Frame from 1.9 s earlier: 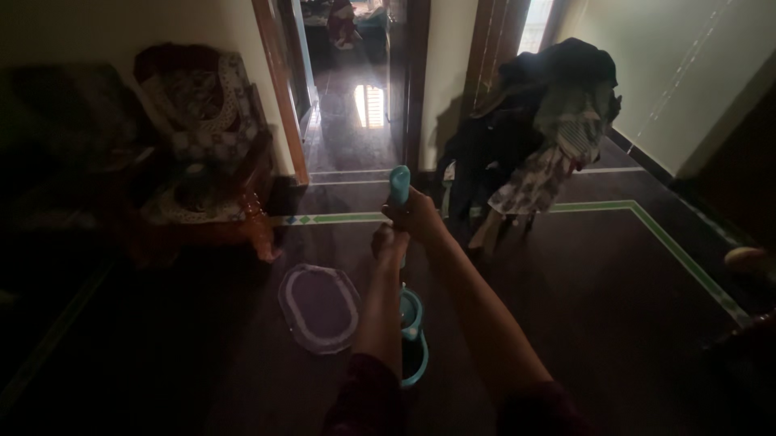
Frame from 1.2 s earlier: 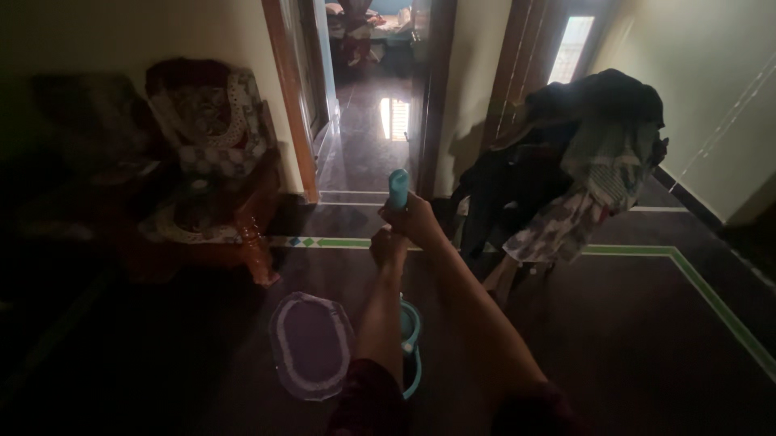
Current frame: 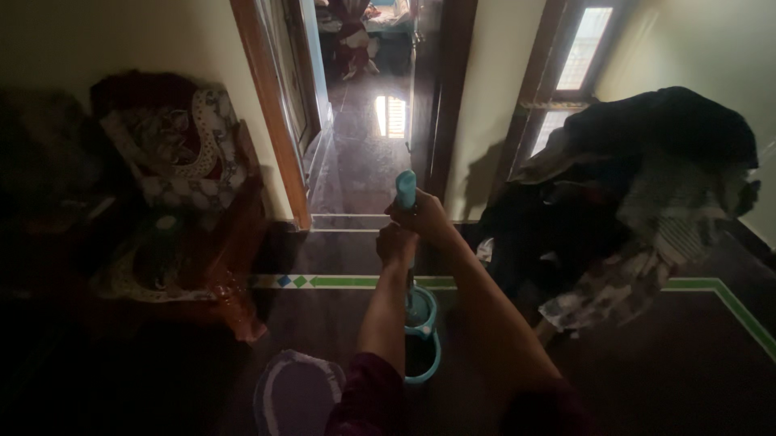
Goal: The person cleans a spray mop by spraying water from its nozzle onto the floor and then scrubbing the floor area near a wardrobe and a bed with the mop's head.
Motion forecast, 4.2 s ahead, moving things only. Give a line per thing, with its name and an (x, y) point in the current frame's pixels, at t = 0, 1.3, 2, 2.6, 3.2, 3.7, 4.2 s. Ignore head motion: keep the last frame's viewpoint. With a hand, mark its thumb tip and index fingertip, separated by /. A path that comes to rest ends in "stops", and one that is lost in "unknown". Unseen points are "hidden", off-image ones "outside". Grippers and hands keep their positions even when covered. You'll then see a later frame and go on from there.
teal spin mop: (410, 254) (403, 174) (407, 145) (409, 128) (413, 103) (427, 80) (426, 88)
teal mop bucket: (420, 335) (409, 272) (410, 266) (407, 268) (415, 241) stops
knotted red floral curtain: (354, 36) (354, 36) (354, 36) (354, 36) (354, 36) (354, 36) outside
left hand: (414, 226)/(405, 234) (404, 153)/(396, 159) (416, 132)/(407, 138) (420, 114)/(407, 121) (423, 85)/(417, 91) (414, 25)/(412, 23) outside
right hand: (390, 210)/(393, 205) (389, 138)/(388, 131) (398, 109)/(398, 107) (397, 80)/(402, 75) (407, 45)/(418, 42) (427, 25)/(440, 26) (427, 54)/(429, 63)

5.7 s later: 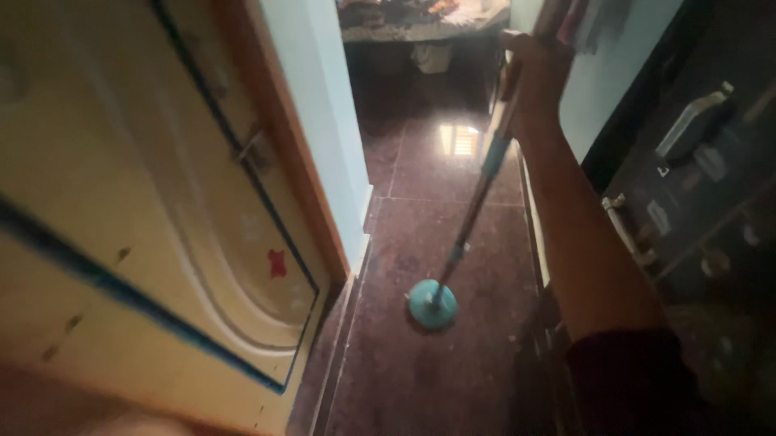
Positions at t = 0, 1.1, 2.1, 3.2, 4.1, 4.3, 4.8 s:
teal spin mop: (500, 139) (462, 204) (468, 180) (449, 175) (390, 132) (377, 130) (327, 139)
left hand: (293, 203)/(285, 152) (477, 243)/(484, 232) (485, 208)/(472, 208) (457, 195)/(443, 188) (402, 144)/(393, 151) (389, 139)/(380, 148) (341, 147)/(333, 156)
right hand: (503, 40)/(528, 27) (442, 171)/(449, 174) (458, 115)/(470, 112) (429, 106)/(443, 121) (365, 78)/(379, 86) (349, 82)/(365, 89) (294, 102)/(312, 106)

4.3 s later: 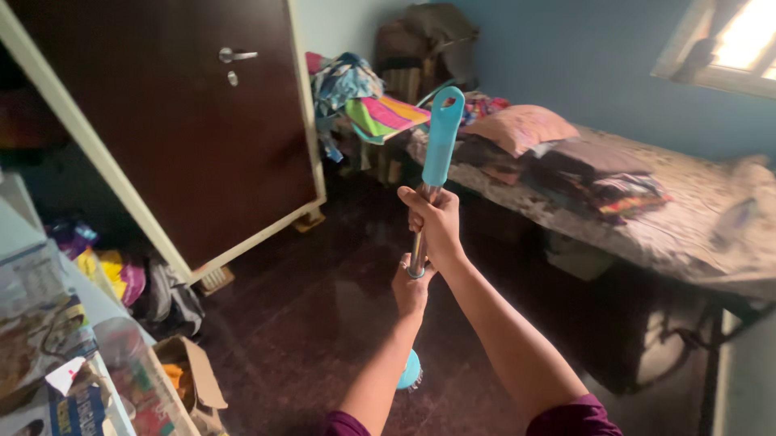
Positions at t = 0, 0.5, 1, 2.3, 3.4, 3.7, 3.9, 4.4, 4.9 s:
teal spin mop: (418, 254) (353, 227) (294, 236) (235, 213) (255, 250) stops
left hand: (438, 260)/(425, 258) (376, 234)/(366, 234) (319, 242)/(307, 238) (257, 210)/(247, 220) (260, 230)/(253, 233) (259, 235)/(255, 235) (258, 235)/(254, 235) (257, 234)/(253, 234) (258, 228)/(254, 230)
right hand: (403, 190)/(420, 210) (322, 176)/(343, 191) (251, 190)/(272, 196) (174, 134)/(192, 144) (219, 179)/(221, 171) (220, 183)/(223, 179) (214, 180)/(220, 174) (211, 185)/(216, 177) (214, 187)/(218, 180)

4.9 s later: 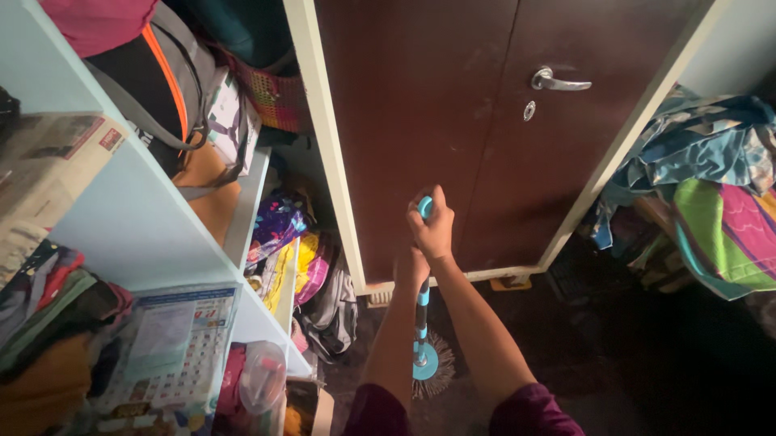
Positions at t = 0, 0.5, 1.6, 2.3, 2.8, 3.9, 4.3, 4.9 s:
teal spin mop: (423, 286) (420, 290) (397, 300) (374, 291) (384, 288) (386, 282) (387, 282) (390, 274)
left hand: (432, 247)/(427, 245) (433, 252)/(418, 241) (407, 285)/(393, 285) (381, 282)/(361, 262) (393, 275)/(378, 273) (391, 274)/(372, 264) (391, 273)/(377, 267) (393, 270)/(367, 251)
right hand: (413, 206)/(420, 200) (412, 210)/(424, 209) (374, 244)/(383, 245) (353, 257)/(365, 250) (375, 223)/(379, 216) (374, 258)/(379, 252) (375, 260)/(380, 258) (382, 248)/(386, 246)

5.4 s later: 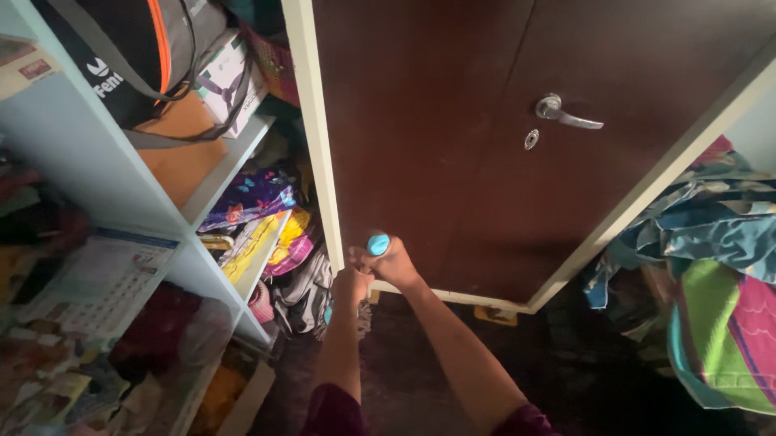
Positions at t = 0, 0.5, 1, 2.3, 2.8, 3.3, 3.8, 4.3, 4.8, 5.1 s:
teal spin mop: (365, 279) (356, 280) (349, 280) (416, 286) (412, 288) (394, 269) (439, 262) (485, 263) stops
left hand: (372, 276)/(355, 262) (361, 277)/(350, 272) (358, 277)/(344, 272) (425, 287)/(418, 280) (419, 279)/(408, 272) (399, 264)/(387, 262) (441, 266)/(434, 258) (486, 267)/(479, 259) (491, 271)/(485, 265) (491, 272)/(482, 265)
right hand: (358, 252)/(360, 253) (343, 253)/(346, 255) (332, 254)/(340, 262) (390, 245)/(410, 258) (387, 247)/(399, 249) (390, 244)/(395, 239) (444, 232)/(450, 229) (490, 222)/(507, 228) (493, 220)/(494, 216) (486, 223)/(493, 224)

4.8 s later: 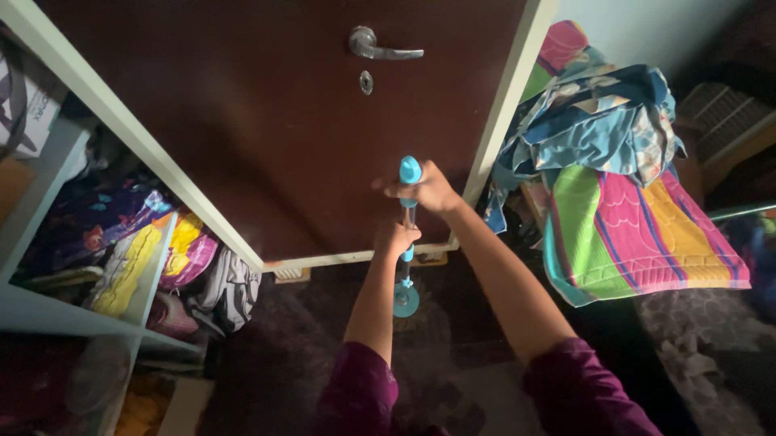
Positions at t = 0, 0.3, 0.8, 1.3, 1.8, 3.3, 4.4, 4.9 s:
teal spin mop: (409, 233) (407, 236) (409, 241) (407, 239) (410, 221) (433, 217) (412, 222) (402, 229)
left hand: (418, 232)/(411, 227) (416, 234)/(407, 228) (418, 240)/(409, 224) (419, 233)/(406, 217) (427, 215)/(409, 218) (440, 212)/(429, 213) (416, 217)/(410, 211) (407, 224)/(400, 226)
right hand: (388, 193)/(388, 188) (383, 197)/(392, 195) (381, 199)/(399, 199) (372, 197)/(391, 196) (388, 179)/(402, 187) (415, 155)/(422, 159) (396, 173)/(407, 180) (380, 175)/(387, 179)

